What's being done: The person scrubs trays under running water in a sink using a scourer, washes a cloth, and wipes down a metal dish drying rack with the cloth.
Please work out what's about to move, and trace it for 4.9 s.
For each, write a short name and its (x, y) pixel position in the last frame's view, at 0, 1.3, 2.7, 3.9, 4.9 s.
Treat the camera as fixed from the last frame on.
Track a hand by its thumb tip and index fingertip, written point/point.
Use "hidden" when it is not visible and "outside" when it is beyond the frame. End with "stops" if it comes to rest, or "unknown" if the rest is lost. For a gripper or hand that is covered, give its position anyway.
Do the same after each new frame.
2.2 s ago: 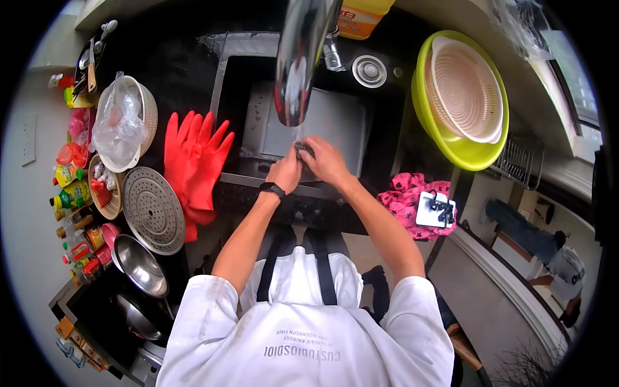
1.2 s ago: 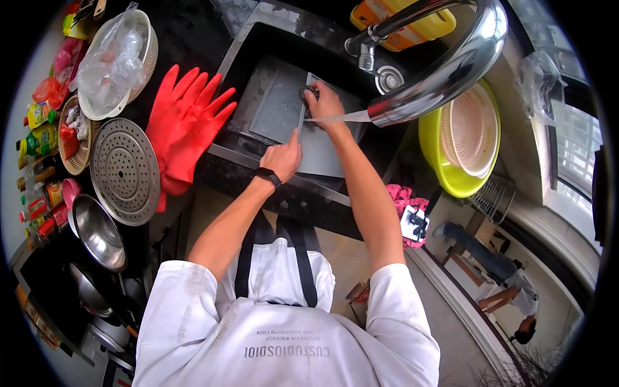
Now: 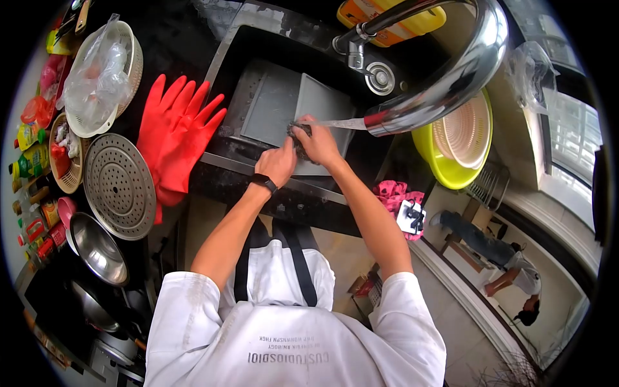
grey rectangular tray: (322, 124) (323, 132) (315, 129) (298, 117) (295, 105)
steel wool scourer: (300, 134) (313, 90) (279, 138) (307, 152) (327, 143)
left hand: (293, 152)/(287, 134) (295, 150)/(288, 131) (263, 109)/(281, 110) (288, 145)/(292, 140) (292, 134)/(293, 122)
right hand: (297, 129)/(300, 124) (315, 86)/(316, 84) (280, 144)/(289, 128) (305, 155)/(318, 149) (325, 144)/(332, 143)

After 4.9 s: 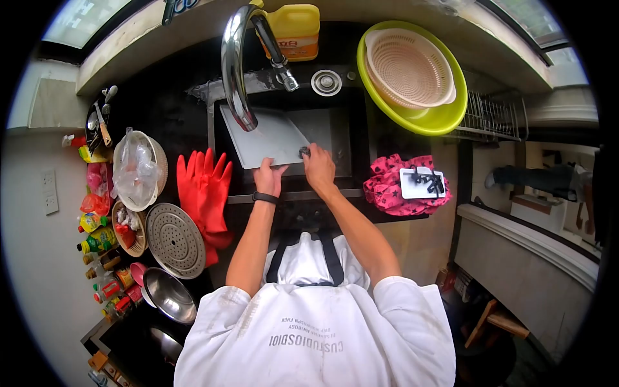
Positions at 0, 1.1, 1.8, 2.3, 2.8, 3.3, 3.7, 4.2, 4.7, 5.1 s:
grey rectangular tray: (265, 137) (268, 134) (271, 136) (269, 141) (260, 148) (262, 149) (269, 152) (261, 147) (261, 151) (269, 140)
steel wool scourer: (305, 153) (306, 146) (282, 152) (266, 166) (253, 174) (277, 176) (263, 191) (251, 183) (265, 178) (318, 162)
left hand: (271, 158)/(271, 149) (266, 147)/(270, 141) (262, 152)/(264, 146) (257, 158)/(263, 156) (241, 164)/(248, 164) (242, 167)/(235, 160) (250, 172)/(245, 163) (238, 167)/(234, 160) (237, 167)/(237, 161) (245, 154)/(244, 148)
right hand: (304, 154)/(309, 151) (307, 151)/(311, 144) (282, 157)/(286, 152) (270, 166)/(272, 161) (259, 176)/(259, 171) (275, 165)/(280, 161) (261, 180)/(263, 179) (254, 186)/(253, 178) (267, 178)/(264, 174) (311, 151)/(319, 149)

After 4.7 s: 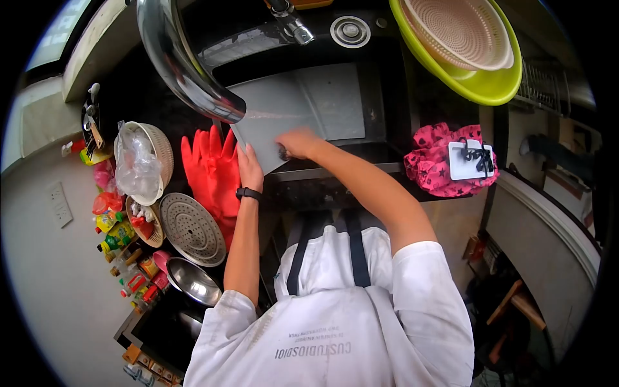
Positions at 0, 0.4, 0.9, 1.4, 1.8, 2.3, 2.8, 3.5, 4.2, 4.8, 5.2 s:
grey rectangular tray: (275, 121) (283, 107) (323, 100) (324, 104) (330, 100) stops
steel wool scourer: (283, 152) (346, 127) (345, 113) (337, 97) (316, 120) (337, 104) (306, 133) (300, 133) (333, 119) (318, 128) (330, 103)
left hand: (248, 144)/(247, 136) (252, 132)/(252, 123) (293, 119)/(291, 112) (296, 121)/(293, 121) (298, 111)/(295, 116) (296, 107)/(297, 114) (292, 107)/(304, 112) (293, 102)/(307, 113) (303, 100)/(304, 106) (304, 103)/(306, 108) (309, 113)/(308, 108)
right hand: (286, 152)/(283, 147) (337, 115)/(347, 111) (343, 116)/(352, 109) (340, 100)/(344, 97) (324, 116)/(323, 108) (338, 104)/(339, 98) (308, 135)/(308, 125) (303, 134)/(303, 127) (335, 121)/(340, 113) (321, 135)/(318, 132) (330, 104)/(337, 99)

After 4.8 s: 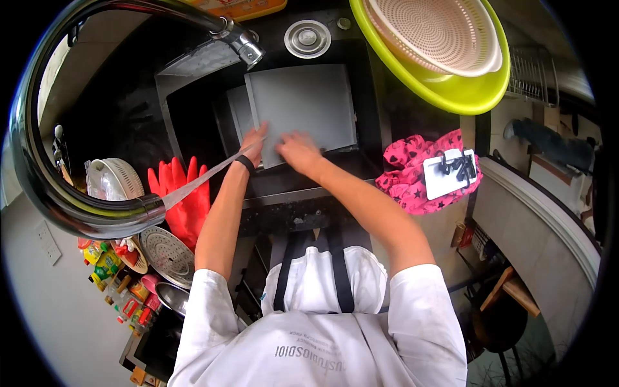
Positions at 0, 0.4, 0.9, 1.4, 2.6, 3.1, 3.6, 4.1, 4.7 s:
grey rectangular tray: (301, 113) (295, 115) (283, 131) (261, 123) (274, 132) (321, 136) (314, 137) (302, 120) (542, 269)
steel wool scourer: (282, 146) (292, 121) (272, 91) (322, 127) hidden hidden hidden hidden (337, 140)
left hand: (265, 122)/(269, 125) (271, 133)/(270, 125) (267, 144)/(265, 143) (234, 151)/(234, 146) (211, 213)/(206, 202) (260, 202)/(259, 174) (205, 184)/(205, 173) (207, 173)/(196, 154) (222, 143)/(238, 150)
right hand: (286, 154)/(283, 151) (292, 121)/(299, 115) (273, 93)/(275, 87) (319, 125)/(325, 117) (294, 153)/(320, 99) (356, 169)/(357, 155) (350, 171)/(355, 153) (367, 230)/(364, 225) (510, 352)/(515, 344)

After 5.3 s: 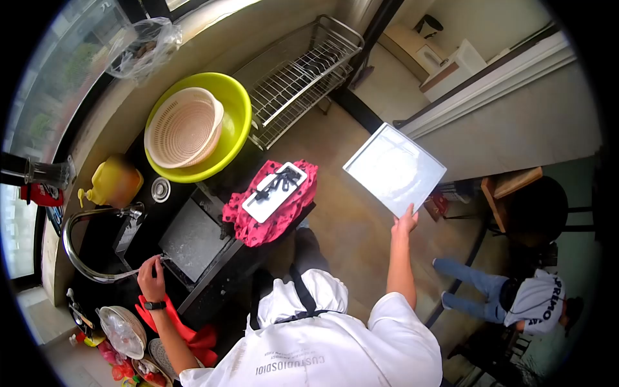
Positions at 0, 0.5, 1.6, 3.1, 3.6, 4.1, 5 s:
grey rectangular tray: (395, 169) (338, 120) (123, 331) (132, 333) stops
steel wool scourer: (226, 230) (226, 230) hidden (186, 248) (181, 248) (180, 255) (179, 260)
left hand: (156, 262)/(156, 258) (141, 256)/(145, 250) (186, 360)/(186, 354) (181, 262)/(179, 265) stops
right hand: (414, 202)/(415, 202) (385, 156)/(384, 147) (123, 327)/(123, 316) (190, 250)/(182, 245) (185, 248)/(177, 244) (184, 256)/(175, 253) (182, 260)/(174, 257)

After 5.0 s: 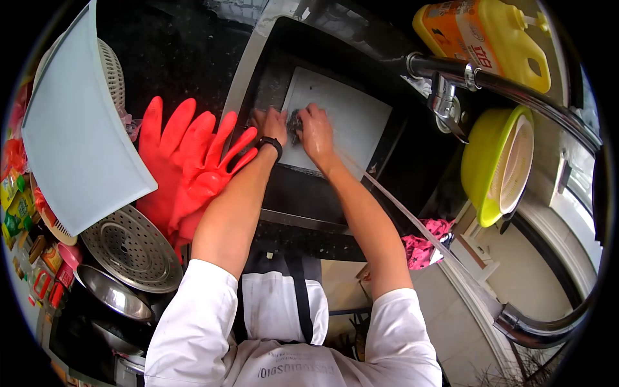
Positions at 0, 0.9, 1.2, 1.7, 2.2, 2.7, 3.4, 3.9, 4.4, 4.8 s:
steel wool scourer: (297, 124) (301, 112) (314, 81) (297, 78) (298, 76) (303, 81) (301, 78) (290, 79) (318, 81) (304, 73)
right hand: (302, 130)/(301, 115) (304, 122)/(302, 106) (312, 86)/(317, 71) (299, 85)/(308, 68) (301, 85)/(309, 67) (306, 91)/(310, 72) (305, 86)/(301, 69) (304, 87)/(304, 67) (321, 89)/(319, 71) (300, 90)/(298, 76)

